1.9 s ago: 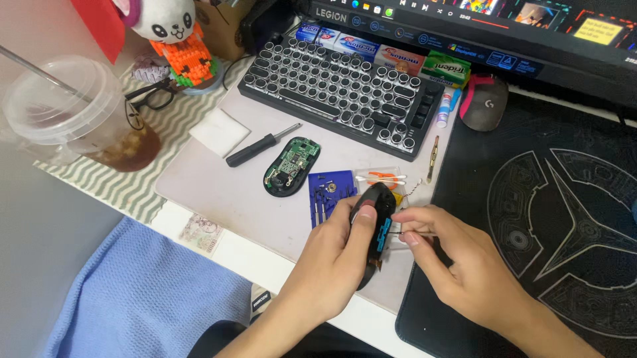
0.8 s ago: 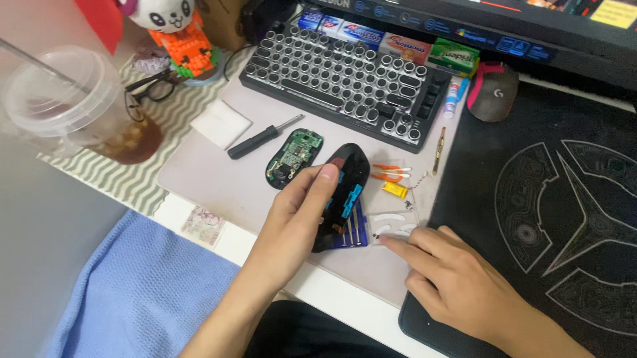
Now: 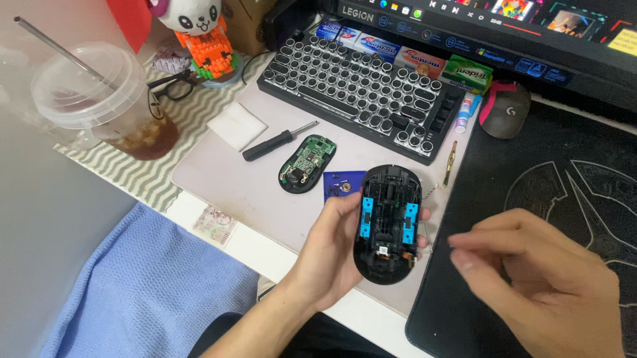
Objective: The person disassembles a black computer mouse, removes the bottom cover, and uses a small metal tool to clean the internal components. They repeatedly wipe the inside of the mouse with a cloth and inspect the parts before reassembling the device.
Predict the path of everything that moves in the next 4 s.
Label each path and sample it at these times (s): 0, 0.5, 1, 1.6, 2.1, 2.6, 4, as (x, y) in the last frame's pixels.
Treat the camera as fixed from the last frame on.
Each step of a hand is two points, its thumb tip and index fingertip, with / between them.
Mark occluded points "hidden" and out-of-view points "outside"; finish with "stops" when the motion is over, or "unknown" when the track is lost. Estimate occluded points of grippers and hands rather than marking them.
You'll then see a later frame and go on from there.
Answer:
black mouse top shell with blue inner parts: (388, 225) (411, 245) (412, 243) (411, 243) (406, 240) (406, 242) (397, 235)
small silver precision screwdriver: hidden (465, 260) (429, 236) (426, 234) (421, 232) hidden (414, 230)
left hand: (363, 191)/(414, 191) (380, 219)/(421, 208) (383, 223)/(416, 213) (381, 222)/(416, 219) (378, 222)/(406, 213) (381, 224)/(408, 212) (378, 214)/(405, 206)
right hand: (453, 253)/(449, 244) (436, 255)/(415, 250) (411, 236)/(411, 231) (419, 240)/(413, 234) (412, 240)/(411, 235) (408, 236)/(430, 253) (419, 244)/(398, 221)

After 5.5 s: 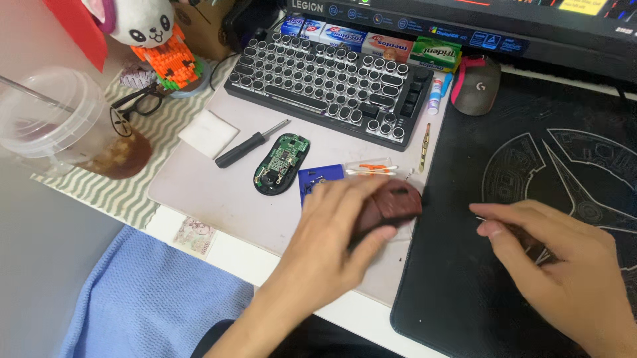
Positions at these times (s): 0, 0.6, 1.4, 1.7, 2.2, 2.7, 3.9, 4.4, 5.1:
black mouse top shell with blue inner parts: (386, 209) (311, 192) (331, 213) (343, 222) (349, 223) (352, 225) (352, 225) (352, 227) (345, 238)
small silver precision screwdriver: (488, 221) (404, 263) (399, 191) (457, 150) (403, 172) (396, 181) (399, 189) (401, 192) (371, 203)
left hand: (390, 231)/(387, 180) (279, 180)/(326, 167) (294, 188)/(352, 174) (308, 194)/(359, 174) (315, 196)/(356, 173) (319, 199)/(359, 171) (320, 199)/(359, 179) (317, 199)/(363, 182) (311, 206)/(349, 195)
right hand: (489, 227)/(471, 213) (405, 269)/(400, 257) (422, 206)/(385, 184) (454, 164)/(455, 146) (396, 170)/(390, 166) (389, 178)/(385, 177) (393, 191)/(389, 189) (392, 195)/(394, 195) (379, 203)/(391, 206)

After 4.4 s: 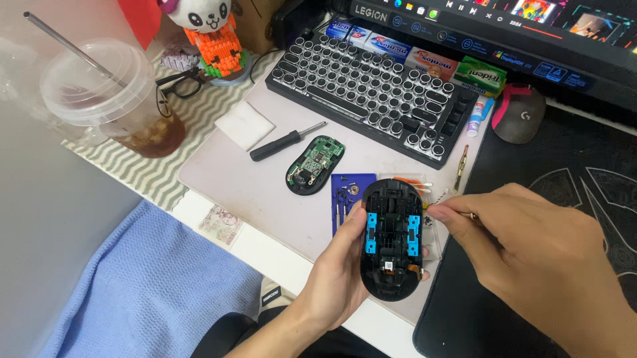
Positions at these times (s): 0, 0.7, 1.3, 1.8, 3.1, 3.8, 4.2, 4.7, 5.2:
black mouse top shell with blue inner parts: (392, 240) (386, 251) (388, 254) (385, 252) (385, 250) (340, 212) (341, 212) (365, 232) (391, 264)
small silver precision screwdriver: (454, 213) (420, 220) (441, 222) (423, 221) (434, 216) hidden hidden (453, 238) (469, 223)
left hand: (362, 208)/(406, 196) (359, 214)/(393, 207) (364, 214)/(398, 214) (363, 209)/(395, 211) (366, 206)/(393, 205) (318, 175)/(336, 198) (318, 175)/(339, 196) (341, 190)/(398, 195) (374, 228)/(423, 222)
right hand: (444, 214)/(444, 214) (430, 220)/(441, 225) (433, 234)/(433, 223) (468, 243)/(433, 222) (444, 223)/(420, 200) (422, 266)/(407, 238) (424, 287)/(404, 258) (469, 251)/(461, 240) (445, 220)/(422, 223)

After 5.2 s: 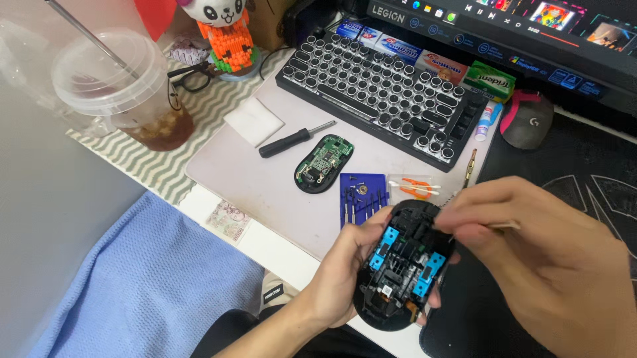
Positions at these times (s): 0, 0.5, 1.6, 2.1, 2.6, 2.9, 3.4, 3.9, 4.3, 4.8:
black mouse top shell with blue inner parts: (403, 265) (404, 280) (407, 280) (407, 278) (406, 278) (407, 281) (412, 296) (411, 297) (413, 298) (410, 294)
small silver precision screwdriver: (488, 226) (439, 215) hidden (428, 209) (427, 214) (427, 216) hidden hidden hidden hidden
left hand: (387, 228)/(435, 224) (393, 237)/(442, 223) (396, 232)/(434, 242) (398, 233)/(441, 237) (396, 235)/(440, 236) (396, 231)/(435, 241) (407, 258)/(450, 280) (408, 261)/(444, 275) (409, 250)/(452, 302) (408, 249)/(446, 296)
right hand: (463, 222)/(438, 224) (422, 223)/(415, 214) (412, 227)/(450, 243) (414, 223)/(448, 235) (410, 233)/(447, 241) (412, 230)/(446, 246) (421, 254)/(450, 254) (487, 261)/(452, 268) (462, 270)/(451, 280) (475, 261)/(405, 257)

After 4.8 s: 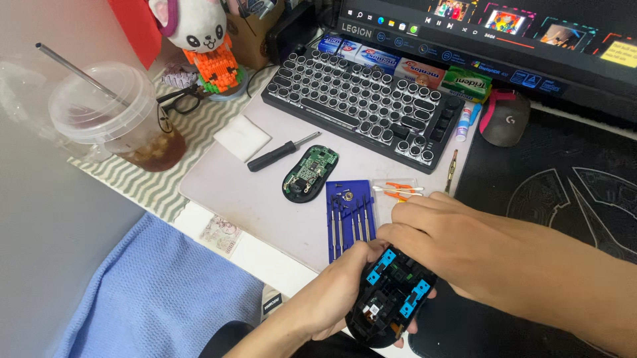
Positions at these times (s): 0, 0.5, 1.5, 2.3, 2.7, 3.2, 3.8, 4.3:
black mouse top shell with blue inner parts: (392, 292) (388, 288) (389, 293) (391, 293) (393, 294) (375, 250) (399, 242) (399, 233)
small silver precision screwdriver: hidden hidden (412, 240) (418, 242) (439, 237) (485, 233) (504, 267) (506, 265)
left hand: (387, 249)/(427, 292) (384, 240)/(426, 289) (388, 248)/(429, 276) (389, 250)/(433, 286) (390, 253)/(434, 266) (381, 215)/(399, 207) (406, 270)/(415, 228) (408, 252)/(410, 204)
right hand: (450, 256)/(384, 257) (452, 249)/(386, 236) (426, 248)/(399, 234) (428, 245)/(401, 238) (427, 246)/(411, 236) (477, 241)/(463, 237) (500, 273)/(485, 270) (491, 270)/(472, 254)

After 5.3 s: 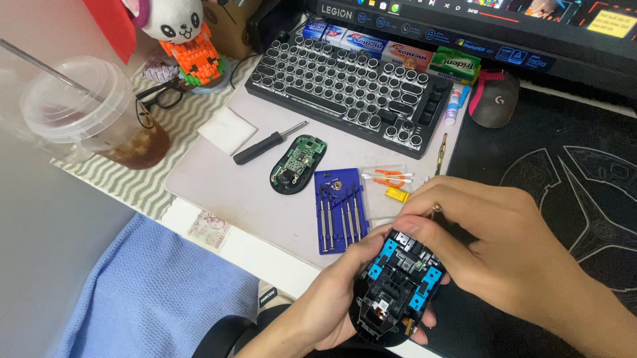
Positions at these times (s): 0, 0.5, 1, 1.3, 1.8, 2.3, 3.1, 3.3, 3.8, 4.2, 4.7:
black mouse top shell with blue inner parts: (398, 285) (398, 285) (398, 287) (396, 285) (395, 286) (392, 284) (335, 249) (286, 221) (296, 224) (300, 226) (363, 251)
small silver precision screwdriver: (431, 213) (422, 210) (411, 210) (409, 206) (402, 215) (403, 221) (430, 217) (429, 237) (419, 274) (420, 267) (479, 220)
left hand: (384, 235)/(435, 240) (385, 234)/(432, 234) (385, 236)/(432, 255) (386, 236)/(432, 254) (384, 236)/(428, 253) (381, 236)/(421, 244) (326, 210)/(353, 209) (270, 182)/(312, 191) (283, 185)/(320, 195) (285, 188)/(318, 200) (338, 218)/(379, 200)
right hand: (406, 221)/(404, 232) (400, 219)/(399, 229) (393, 221)/(393, 236) (387, 222)/(390, 233) (387, 227)/(386, 236) (403, 226)/(390, 241) (429, 223)/(410, 223) (421, 248)/(410, 238) (406, 277)/(394, 264) (415, 273)/(406, 265) (475, 238)/(474, 222)

